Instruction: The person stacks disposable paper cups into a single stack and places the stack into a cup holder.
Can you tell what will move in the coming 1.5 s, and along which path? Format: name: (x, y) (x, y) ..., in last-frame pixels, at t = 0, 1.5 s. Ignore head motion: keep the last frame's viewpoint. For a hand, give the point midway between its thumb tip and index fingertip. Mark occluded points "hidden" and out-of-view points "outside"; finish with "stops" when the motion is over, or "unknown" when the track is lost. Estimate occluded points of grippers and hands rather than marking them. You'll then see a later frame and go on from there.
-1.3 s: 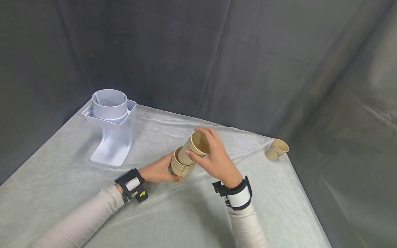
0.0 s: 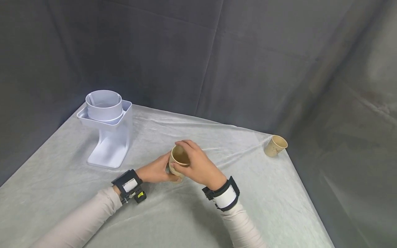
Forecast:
stack of brown paper cups: (176, 169) (181, 162)
right hand: (176, 152) (216, 143)

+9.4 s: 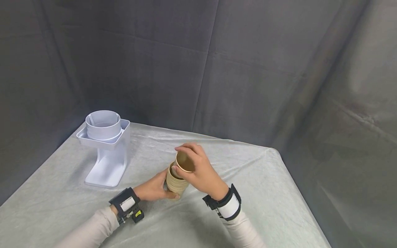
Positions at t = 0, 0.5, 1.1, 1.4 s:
brown paper cup: (183, 165) (179, 169) stops
right hand: (177, 156) (173, 161) (171, 166) (175, 160)

